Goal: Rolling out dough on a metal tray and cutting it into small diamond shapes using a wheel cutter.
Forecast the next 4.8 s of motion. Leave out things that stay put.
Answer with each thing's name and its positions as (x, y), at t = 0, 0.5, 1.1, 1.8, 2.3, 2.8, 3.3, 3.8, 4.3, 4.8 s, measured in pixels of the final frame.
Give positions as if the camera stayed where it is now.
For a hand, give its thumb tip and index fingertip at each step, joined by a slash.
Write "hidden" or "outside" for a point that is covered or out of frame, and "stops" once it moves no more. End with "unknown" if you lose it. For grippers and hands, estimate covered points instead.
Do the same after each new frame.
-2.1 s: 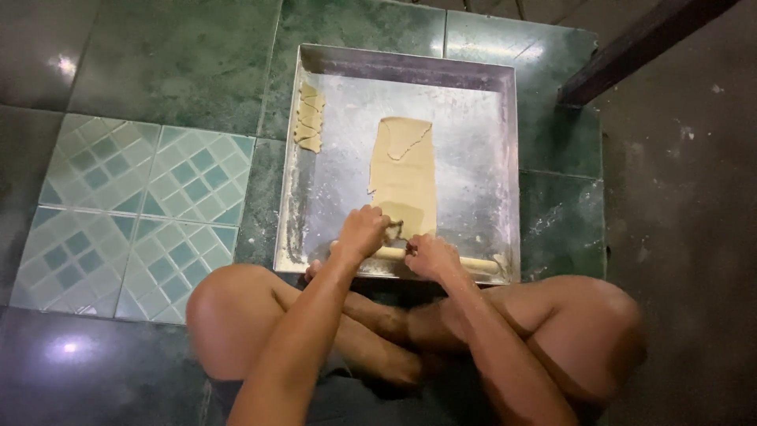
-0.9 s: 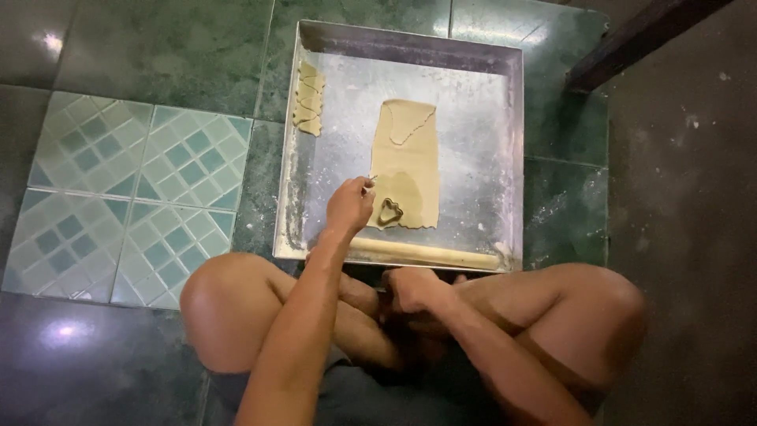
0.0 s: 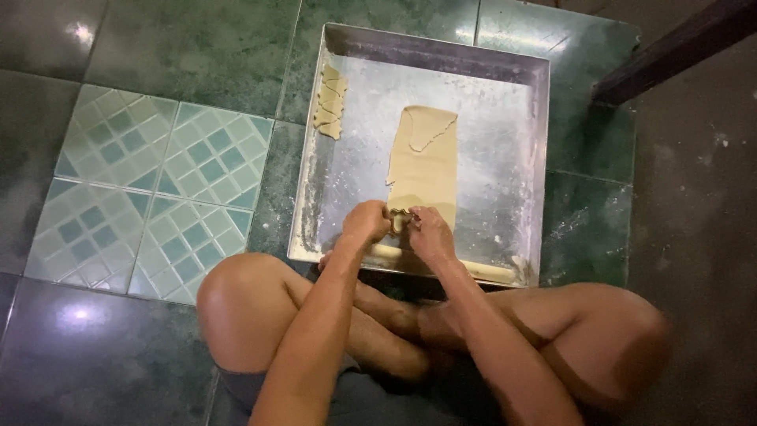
left hand: (384, 225)/(387, 221) (386, 218)/(390, 211) (382, 215)/(390, 212) (384, 217)/(389, 212) (373, 209)/(379, 200) (378, 214)/(385, 209) (382, 216)/(390, 209) (378, 220)/(385, 218) (382, 225)/(389, 221) (387, 232)/(389, 222)
right hand: (412, 226)/(410, 213) (405, 235)/(410, 212) (405, 235)/(406, 210) (403, 235)/(411, 211) (403, 235)/(412, 212) (401, 236)/(412, 213) (396, 235)/(413, 217) (401, 235)/(410, 217) stops

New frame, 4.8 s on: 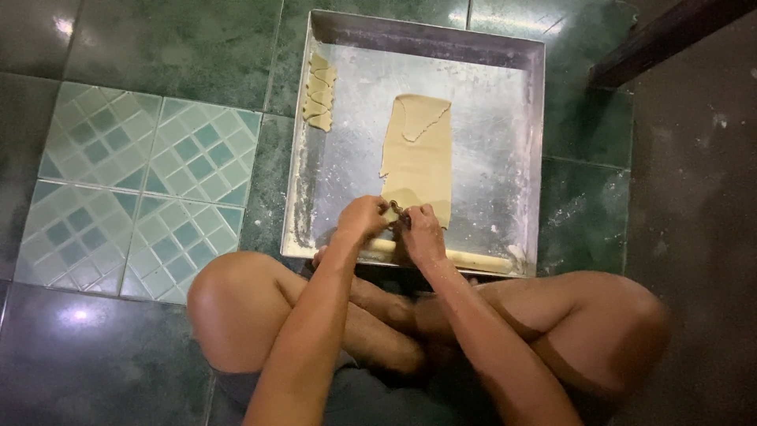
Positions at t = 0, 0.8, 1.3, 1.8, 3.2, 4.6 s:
left hand: (384, 224)/(385, 213) (384, 222)/(386, 211) (377, 210)/(380, 210) (381, 220)/(381, 219) (373, 208)/(379, 202) (375, 199)/(377, 189)

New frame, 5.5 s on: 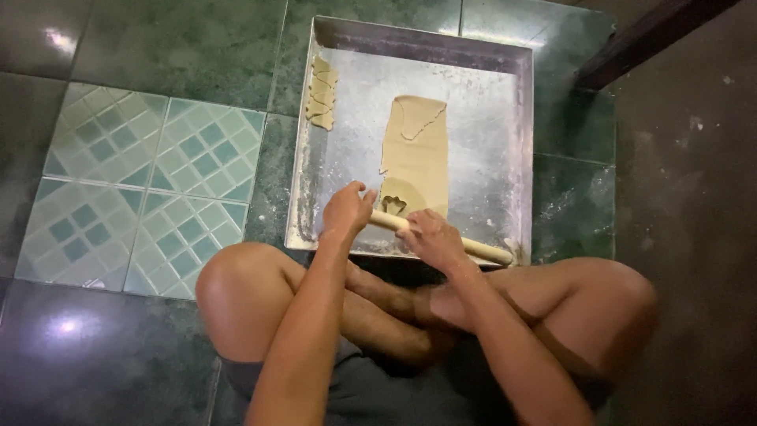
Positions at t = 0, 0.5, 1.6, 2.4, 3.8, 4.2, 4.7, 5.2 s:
wooden rolling pin: (428, 233) (426, 236) (410, 251) (410, 251) (410, 251) (410, 251) (417, 249) (413, 218)
left hand: (372, 194)/(363, 192) (364, 199)/(360, 202) (372, 199)/(367, 200) (376, 216)/(381, 212) (377, 216)/(376, 215) (374, 215)/(373, 213) (361, 217)/(348, 218) (365, 198)/(353, 204)
right hand: (404, 234)/(411, 223) (399, 233)/(406, 221) (401, 206)/(395, 199) (408, 214)/(406, 210) (400, 218)/(404, 214) (403, 218)/(405, 210) (412, 257)/(421, 250) (413, 224)/(424, 213)

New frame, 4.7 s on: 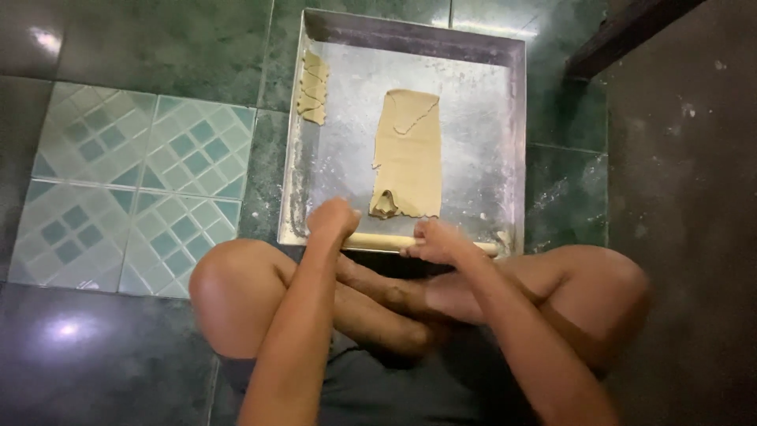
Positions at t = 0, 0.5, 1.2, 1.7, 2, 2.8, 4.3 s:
wooden rolling pin: (413, 244) (409, 212) (404, 208) (406, 204) (406, 213) (403, 204) (406, 242)
left hand: (356, 212)/(343, 214) (361, 193)/(348, 200) (356, 163)/(345, 148) (356, 167)/(345, 154) (351, 186)/(341, 175) (356, 165)/(341, 150) (361, 204)/(363, 200)
right hand: (408, 252)/(417, 245) (409, 219)/(420, 207) (403, 182)/(418, 159) (409, 184)/(422, 163) (413, 199)/(424, 180) (413, 177)/(425, 159) (387, 218)/(397, 189)

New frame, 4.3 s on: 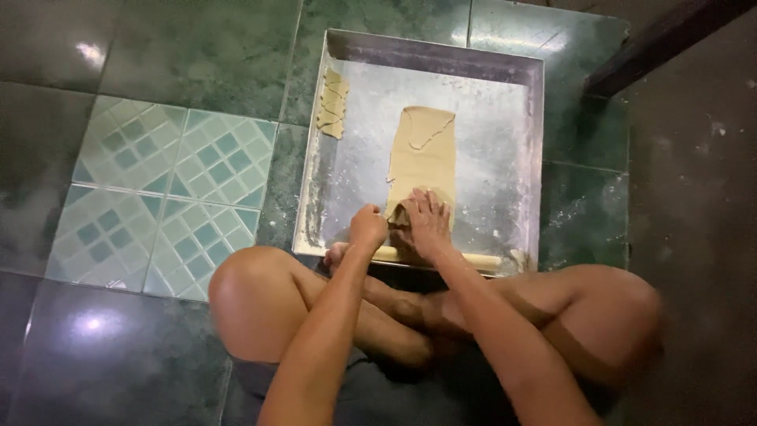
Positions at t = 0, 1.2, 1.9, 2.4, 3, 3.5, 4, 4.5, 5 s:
small metal cookie cutter: (400, 217) hidden hidden hidden hidden (449, 217) stops
left hand: (375, 216)/(378, 212) (381, 220)/(375, 222) (398, 209)/(395, 203) (391, 216)/(388, 216) (390, 221)/(387, 216) (376, 201)/(380, 193) (381, 199)/(382, 193) (391, 210)/(393, 208) (400, 214)/(392, 184)
right hand: (400, 231)/(410, 203) (429, 216)/(432, 211) (408, 226)/(412, 212) (424, 205)/(426, 204) (422, 213)/(422, 209) (410, 221)/(401, 216) (408, 226)/(401, 217) (402, 214)/(407, 212) (400, 214)/(401, 205)

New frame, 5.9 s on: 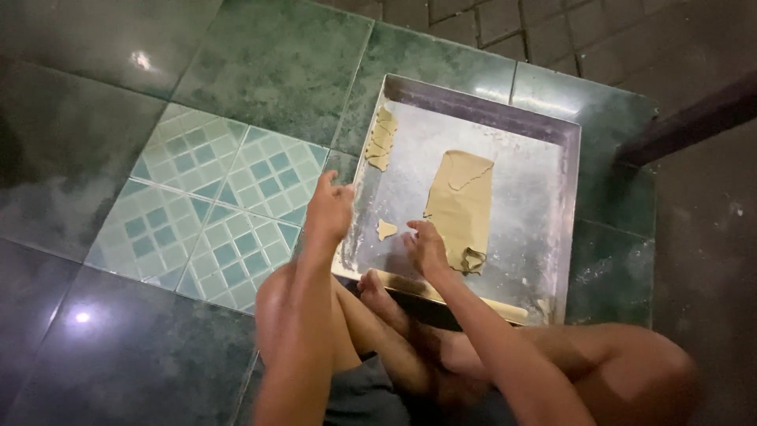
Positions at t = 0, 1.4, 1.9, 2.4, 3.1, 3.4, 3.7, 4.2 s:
small metal cookie cutter: (472, 259) (472, 259) (472, 259) (472, 259) (447, 281) (447, 279) (453, 280) (443, 273)
small cut-out dough piece: (386, 230) (370, 171) stops
left hand: (353, 185)/(337, 174) (356, 135)/(346, 131) (361, 140)/(349, 135) (398, 173)/(384, 162) (432, 284)/(423, 261) (460, 289)/(453, 263) (433, 281)/(430, 262) (438, 255)/(443, 242)
right hand: (406, 235)/(409, 227) (376, 172)/(376, 168) (378, 178)/(382, 160) (468, 232)/(472, 223) (425, 298)/(431, 294) (423, 304)/(432, 294) (452, 292)/(460, 283) (441, 280)/(448, 279)

